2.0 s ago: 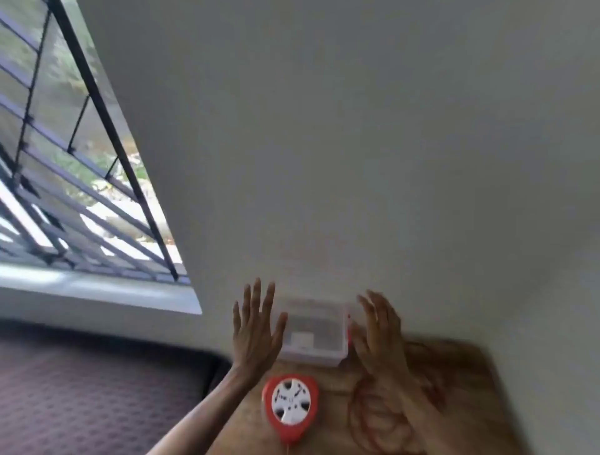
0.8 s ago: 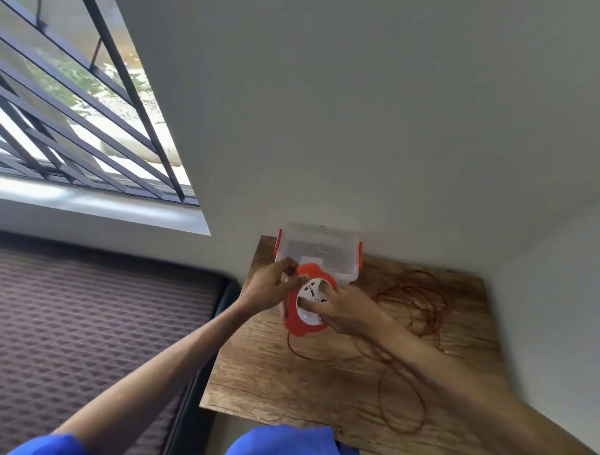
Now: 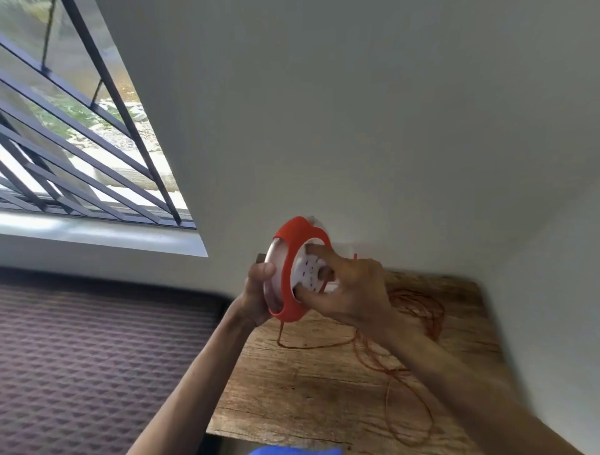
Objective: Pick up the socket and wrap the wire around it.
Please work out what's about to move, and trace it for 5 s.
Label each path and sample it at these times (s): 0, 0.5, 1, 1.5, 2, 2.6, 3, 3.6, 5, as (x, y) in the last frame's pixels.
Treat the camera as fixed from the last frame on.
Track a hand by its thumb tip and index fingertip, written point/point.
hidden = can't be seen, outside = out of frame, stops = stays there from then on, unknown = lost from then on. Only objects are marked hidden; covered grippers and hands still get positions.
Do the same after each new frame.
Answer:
red and white extension socket reel with cord: (298, 268) (313, 263) (344, 260) (346, 249) (337, 239) (361, 255) (366, 252) (368, 249) (355, 252)
left hand: (292, 261)/(330, 258) (293, 254)/(328, 257) (314, 244)/(349, 250) (318, 229)/(355, 238) (309, 229)/(340, 234) (327, 236)/(363, 238) (334, 237)/(359, 238) (344, 234)/(363, 230) (333, 239)/(358, 237)
right hand: (292, 283)/(305, 245) (330, 301)/(316, 289) (370, 284)/(334, 276) (354, 270)/(329, 260) (355, 253)/(350, 257) (355, 277)/(336, 252) (358, 237)/(356, 242) (355, 228)/(361, 256) (353, 244)/(351, 282)

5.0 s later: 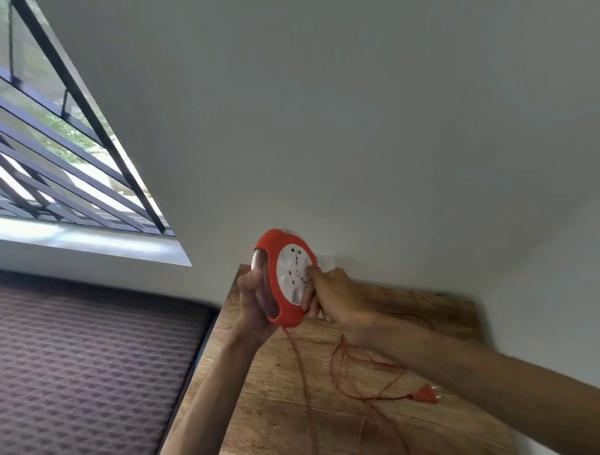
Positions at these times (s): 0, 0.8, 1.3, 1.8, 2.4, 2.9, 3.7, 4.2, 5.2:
red and white extension socket reel with cord: (286, 277) (295, 287) (272, 271) (284, 276) (269, 272) (287, 280) (288, 285) (279, 283) (287, 294)
left hand: (275, 259)/(314, 255) (274, 260)/(320, 262) (255, 255)/(300, 252) (268, 253)/(313, 251) (244, 253)/(290, 247) (274, 257)/(315, 258) (276, 262)/(319, 263) (262, 263)/(308, 268) (266, 271)/(314, 274)
right hand: (310, 262)/(303, 305) (314, 287)/(287, 295) (292, 281)/(288, 277) (279, 284)/(276, 243) (304, 301)/(279, 285) (279, 263)/(299, 263) (282, 281)/(297, 262) (300, 301)/(279, 286) (318, 328)/(298, 308)

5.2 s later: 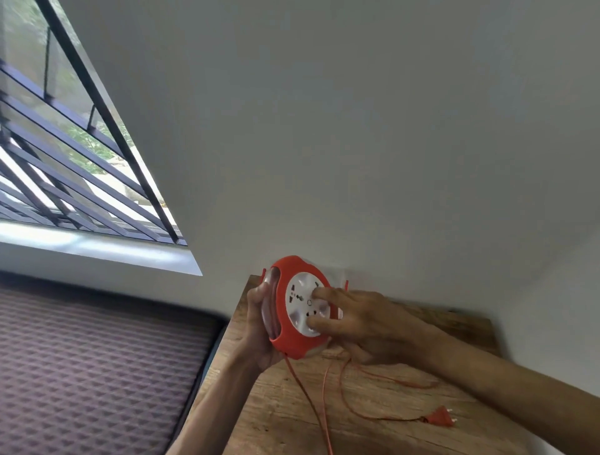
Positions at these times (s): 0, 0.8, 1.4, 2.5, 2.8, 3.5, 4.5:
red and white extension socket reel with cord: (299, 306) (311, 300) (308, 300) (309, 305) (310, 300) (307, 318) (302, 301)
left hand: (279, 282)/(326, 286) (299, 276)/(333, 276) (288, 269)/(339, 283) (286, 270)/(337, 287) (295, 277)/(337, 282) (284, 278)/(333, 298) (287, 274)/(332, 286)
right hand: (330, 342)/(310, 320) (306, 302)/(313, 275) (326, 313)/(303, 292) (325, 323)/(300, 304) (327, 267)/(333, 294) (351, 331)/(317, 329) (315, 324)/(300, 304)

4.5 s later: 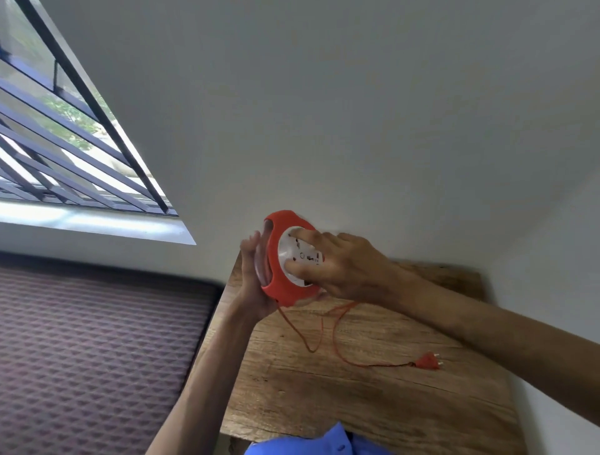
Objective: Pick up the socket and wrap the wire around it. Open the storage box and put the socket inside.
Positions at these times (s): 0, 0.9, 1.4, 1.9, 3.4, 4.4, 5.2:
red and white extension socket reel with cord: (291, 257) (301, 268) (291, 257) (300, 282) (315, 247) (373, 260) (376, 281)
clear plastic storage box lid: (320, 236) (320, 236) (320, 236) (320, 236) (320, 236) (320, 236) (293, 243)
left hand: (273, 230)/(321, 242) (281, 225)/(326, 250) (286, 235)/(313, 240) (288, 250)/(326, 260) (313, 212)/(334, 230) (283, 255)/(294, 254) (248, 244)/(251, 260)
right hand: (304, 278)/(289, 260) (339, 269)/(302, 280) (321, 254)/(315, 277) (312, 276)/(294, 252) (342, 242)/(325, 221) (381, 261)/(390, 267) (344, 255)/(339, 268)

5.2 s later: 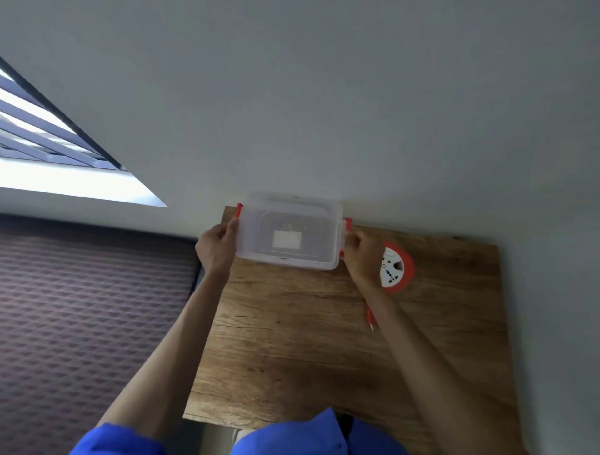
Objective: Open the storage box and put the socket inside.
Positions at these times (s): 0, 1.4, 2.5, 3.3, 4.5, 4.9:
red and white extension socket reel with cord: (389, 266) (389, 266) (381, 268) (347, 212) (282, 235) (282, 235)
clear plastic storage box lid: (290, 231) (286, 225) (294, 322) (294, 322) (293, 330) (292, 301)
left hand: (231, 220)/(236, 240) (213, 206)/(251, 211) (223, 247)/(217, 245) (234, 247)/(235, 255) (235, 303)/(238, 323) (235, 307)/(238, 293)
right hand: (351, 235)/(344, 250) (334, 227)/(338, 215) (377, 274)/(392, 278) (370, 207)/(388, 187) (344, 320)/(349, 320) (365, 316)/(349, 303)

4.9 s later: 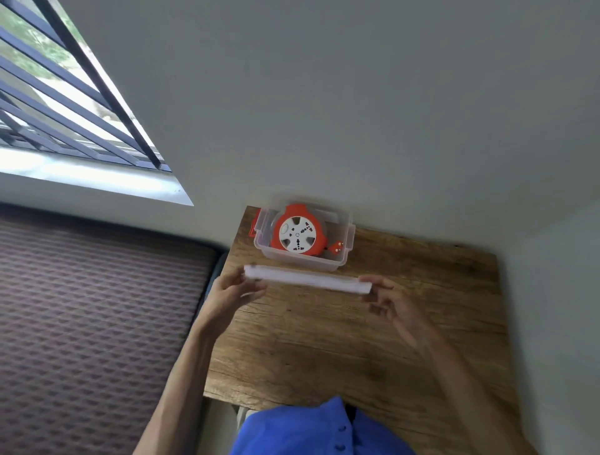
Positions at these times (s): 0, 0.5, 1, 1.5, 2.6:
clear plastic storage box lid: (307, 280) (307, 227) stops
left hand: (256, 284)/(259, 272) (261, 216)/(256, 241) (268, 218)/(261, 222) (260, 218)/(267, 225) (274, 150)/(268, 140)
right hand: (373, 298)/(358, 285) (357, 225)/(355, 226) (351, 230)/(351, 237) (338, 235)/(340, 240) (387, 150)/(400, 144)

